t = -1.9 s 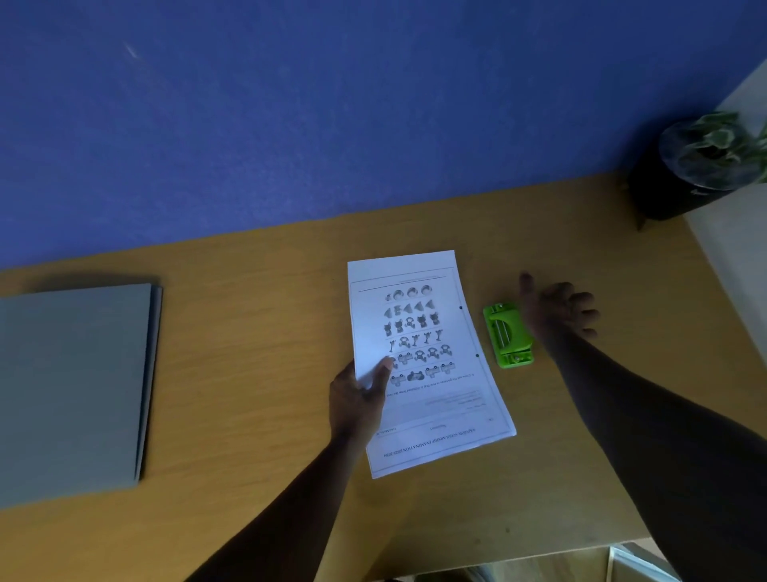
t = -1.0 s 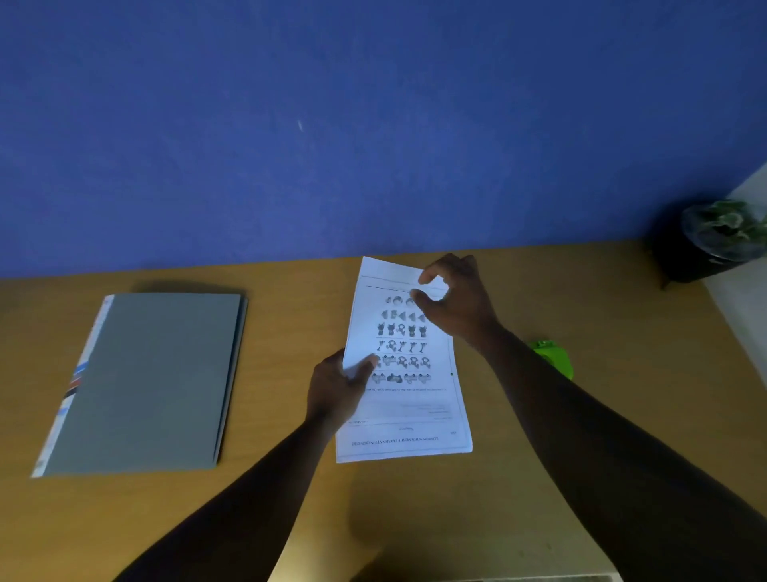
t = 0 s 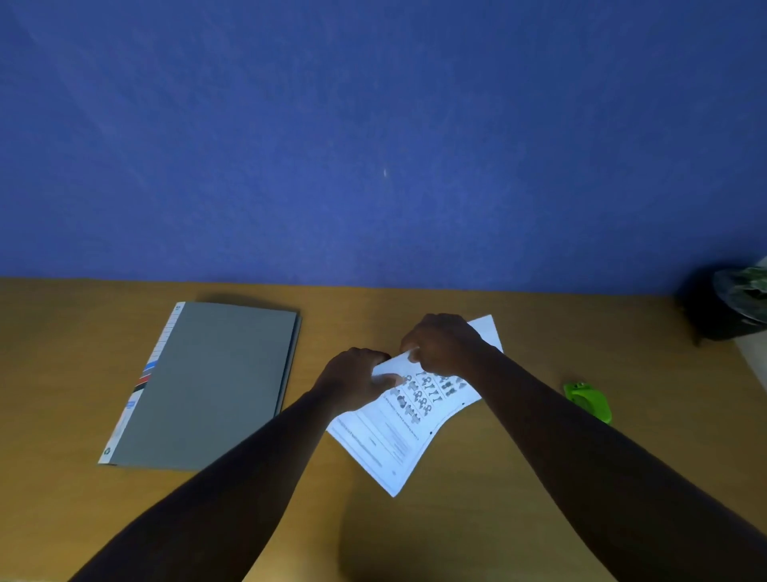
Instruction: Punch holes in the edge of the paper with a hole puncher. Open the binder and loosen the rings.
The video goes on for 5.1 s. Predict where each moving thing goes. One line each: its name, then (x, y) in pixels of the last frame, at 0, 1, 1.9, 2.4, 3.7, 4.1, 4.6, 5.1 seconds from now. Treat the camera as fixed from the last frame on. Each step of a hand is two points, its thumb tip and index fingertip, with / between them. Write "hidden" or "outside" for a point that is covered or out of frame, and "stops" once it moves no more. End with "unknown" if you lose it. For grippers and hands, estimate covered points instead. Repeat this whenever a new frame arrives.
printed paper sheets: (417, 398) (428, 379) (418, 407) (420, 408) (423, 402) stops
gray ring binder: (206, 383) (206, 383) (206, 383) (206, 383) (206, 383) (222, 383) stops
left hand: (402, 374)/(389, 370) (358, 386)/(350, 380) (367, 413)/(365, 409) (352, 409)/(351, 405) (184, 418)/(153, 405) (187, 488)/(140, 419) (175, 479)/(142, 426) (166, 471)/(142, 425)
right hand: (418, 351)/(401, 350) (469, 363)/(471, 365) (465, 411)/(463, 407) (467, 412)/(475, 410) (285, 411)/(297, 407) (269, 424)/(283, 414) (262, 425)/(275, 420) (278, 414)/(272, 423)

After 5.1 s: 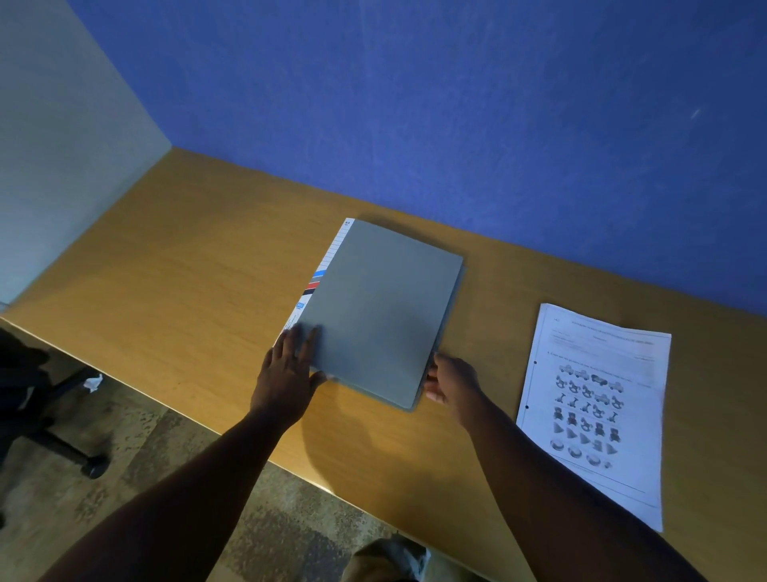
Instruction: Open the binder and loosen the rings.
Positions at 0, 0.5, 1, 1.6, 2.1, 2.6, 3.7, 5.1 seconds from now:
gray ring binder: (376, 312) (372, 309) (332, 302) (330, 305) (329, 305) (329, 305) (325, 301) (325, 297)
left hand: (328, 379)/(314, 329) (305, 353)/(297, 322) (254, 329)/(266, 335) (234, 328)/(257, 340) (254, 337)/(235, 320) (283, 339)/(266, 330) (346, 300)/(342, 299) (355, 296)/(343, 293)
right hand: (436, 362)/(430, 369) (428, 356)/(427, 357) (443, 366)/(443, 364) (450, 378)/(457, 381) (465, 372)/(472, 372) (459, 374)/(467, 374) (455, 377)/(456, 380) (440, 372)/(444, 358)

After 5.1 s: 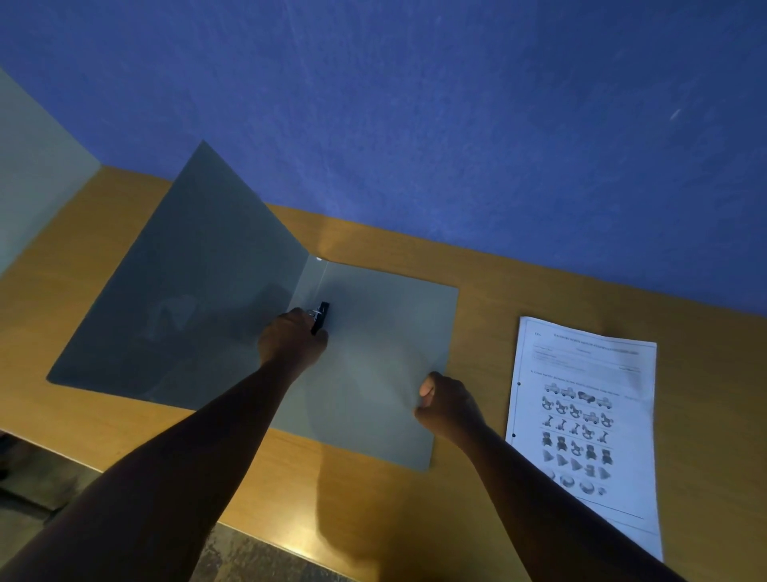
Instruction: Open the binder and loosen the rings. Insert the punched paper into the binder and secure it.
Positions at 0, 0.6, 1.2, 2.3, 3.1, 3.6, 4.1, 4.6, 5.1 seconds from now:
left hand: (319, 329)/(306, 324) (309, 318)/(302, 335) (301, 316)/(310, 304) (303, 312)/(308, 307) (304, 311)/(307, 309) (296, 317)/(303, 315) (356, 312)/(359, 287) (457, 343)/(456, 324) (517, 397)/(497, 372)
right hand: (418, 407)/(422, 388) (422, 407)/(422, 391) (351, 345)/(347, 330) (327, 331)/(320, 318) (326, 337)/(322, 312) (339, 344)/(343, 315) (440, 349)/(441, 323) (546, 383)/(548, 355) (614, 441)/(613, 412)

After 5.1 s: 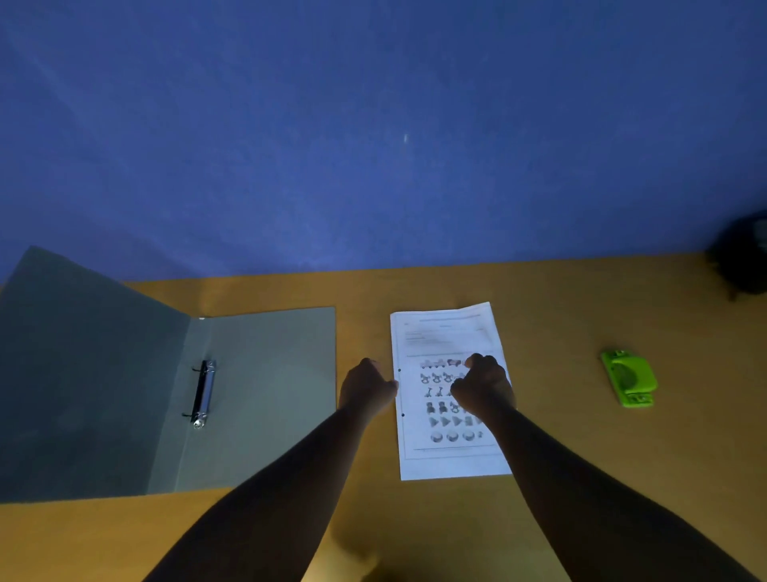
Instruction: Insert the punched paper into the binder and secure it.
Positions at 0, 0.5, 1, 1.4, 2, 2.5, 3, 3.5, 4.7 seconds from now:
printed paper sheets: (451, 390) (449, 391) (450, 393) (456, 389) (442, 377) (383, 374) (299, 377) (265, 388) (266, 388)
left hand: (393, 380)/(376, 365) (411, 393)/(388, 380) (424, 385)/(402, 384) (429, 377)/(424, 364) (402, 368)/(400, 351) (335, 365)/(334, 347) (250, 363)/(254, 358) (200, 365)/(201, 363) (201, 371)/(200, 362)
right hand: (467, 388)/(467, 365) (477, 405)/(485, 379) (473, 404)/(486, 376) (478, 400)/(489, 376) (491, 375)/(504, 360) (416, 354)/(436, 351) (337, 357)/(343, 354) (299, 367)/(303, 363) (297, 364)/(298, 358)

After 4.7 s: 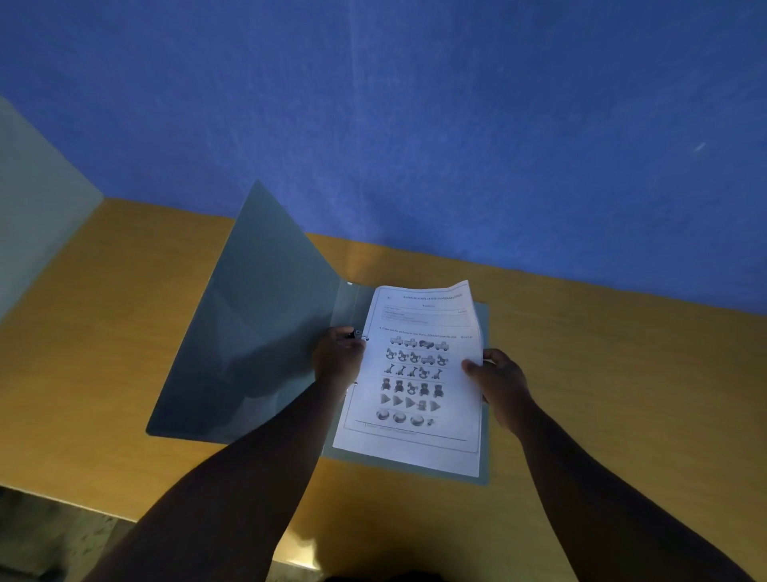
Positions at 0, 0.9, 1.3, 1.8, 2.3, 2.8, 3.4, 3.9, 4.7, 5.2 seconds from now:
left hand: (358, 341)/(355, 331) (361, 369)/(354, 354) (354, 383)/(352, 358) (360, 370)/(343, 364) (371, 348)/(344, 335) (370, 337)/(350, 335) (373, 337)/(356, 339) (367, 336)/(354, 333) (354, 353)/(344, 328) (353, 349)/(348, 332)
right hand: (465, 361)/(469, 356) (462, 362)/(465, 357) (460, 359)/(465, 353) (457, 368)/(461, 363) (460, 378)/(468, 368) (397, 368)/(389, 357) (365, 372)/(357, 359) (365, 371)/(358, 350) (373, 370)/(370, 342) (372, 367)/(371, 343)

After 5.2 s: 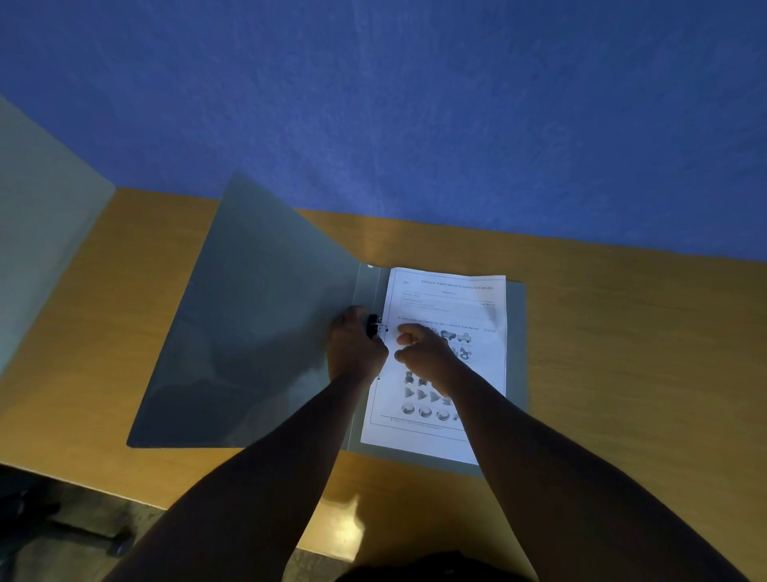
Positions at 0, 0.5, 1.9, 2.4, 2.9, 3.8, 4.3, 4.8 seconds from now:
gray ring binder: (333, 348) (333, 348) (333, 348) (333, 348) (333, 348) (333, 348) (333, 348) (346, 357)
left hand: (377, 337)/(370, 319) (377, 336)/(368, 310) (376, 319)/(376, 324) (376, 321)/(377, 326) (373, 320)/(379, 323) (371, 305)/(372, 313) (349, 209)/(336, 178) (320, 172)/(270, 128)
right hand: (398, 354)/(396, 327) (395, 352)/(395, 333) (377, 343)/(393, 315) (383, 346)/(389, 316) (384, 352)/(388, 321) (384, 354)/(403, 318) (396, 371)/(412, 338) (409, 374)/(421, 348)

